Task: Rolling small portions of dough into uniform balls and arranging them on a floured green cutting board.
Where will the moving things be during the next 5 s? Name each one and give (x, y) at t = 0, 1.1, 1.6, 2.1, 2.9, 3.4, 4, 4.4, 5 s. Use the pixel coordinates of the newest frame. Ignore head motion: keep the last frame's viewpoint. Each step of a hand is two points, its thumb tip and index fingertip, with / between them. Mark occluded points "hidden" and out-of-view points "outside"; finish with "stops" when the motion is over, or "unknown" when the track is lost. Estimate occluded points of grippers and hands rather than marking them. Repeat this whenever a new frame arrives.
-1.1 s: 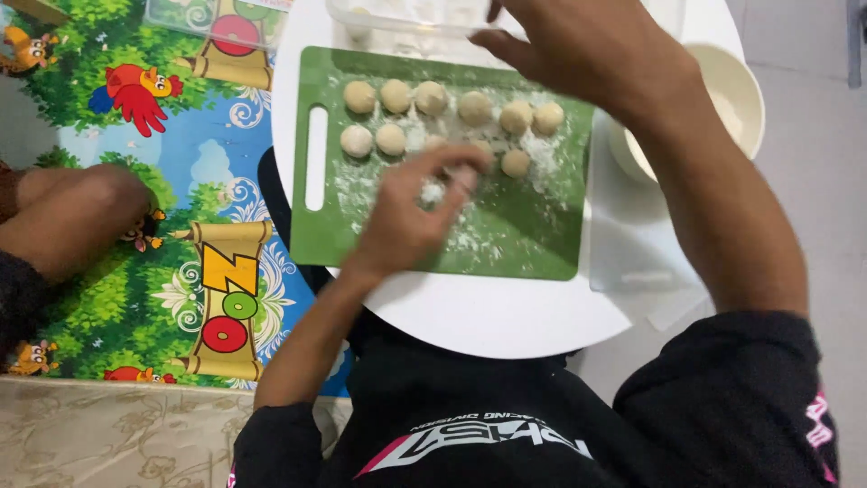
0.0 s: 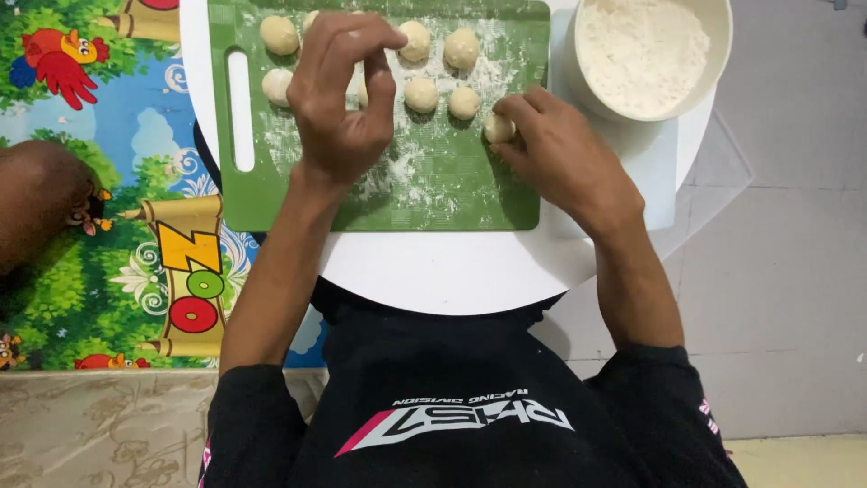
small pale dough ball: (500, 127) hidden hidden hidden hidden (478, 204) (471, 199) (469, 196) (472, 190)
left hand: (379, 58)/(396, 44) (433, 128)/(546, 100) (462, 239)/(446, 108) (411, 108)/(508, 80) (472, 145)/(510, 143) (481, 140)/(522, 115) (473, 128)/(517, 155) (473, 124)/(507, 146) (472, 124)/(498, 149)
right hand: (498, 145)/(500, 116) (416, 353)/(384, 208) (401, 354)/(367, 197) (421, 312)/(403, 159) (416, 284)/(392, 139) (454, 199)/(469, 179) (450, 212)/(470, 180) (449, 215)/(465, 171) (455, 209)/(473, 173)

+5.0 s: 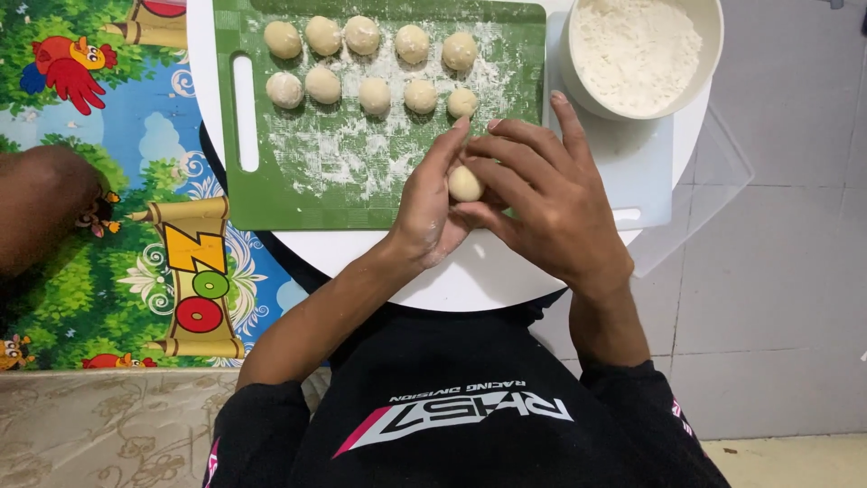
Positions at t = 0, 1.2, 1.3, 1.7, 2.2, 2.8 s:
small pale dough ball: (465, 183) (468, 199) (466, 199) (462, 195) (458, 192) (441, 191)
left hand: (465, 119)/(491, 144) (478, 125)/(517, 137) (472, 121)/(518, 129) (463, 112)/(511, 137) (464, 113)/(506, 135) (429, 105)/(496, 129)
right hand: (449, 202)/(466, 166) (452, 202)/(470, 164) (452, 212)/(465, 161) (455, 201)/(459, 166) (444, 199)/(464, 167) (432, 192)/(431, 171)

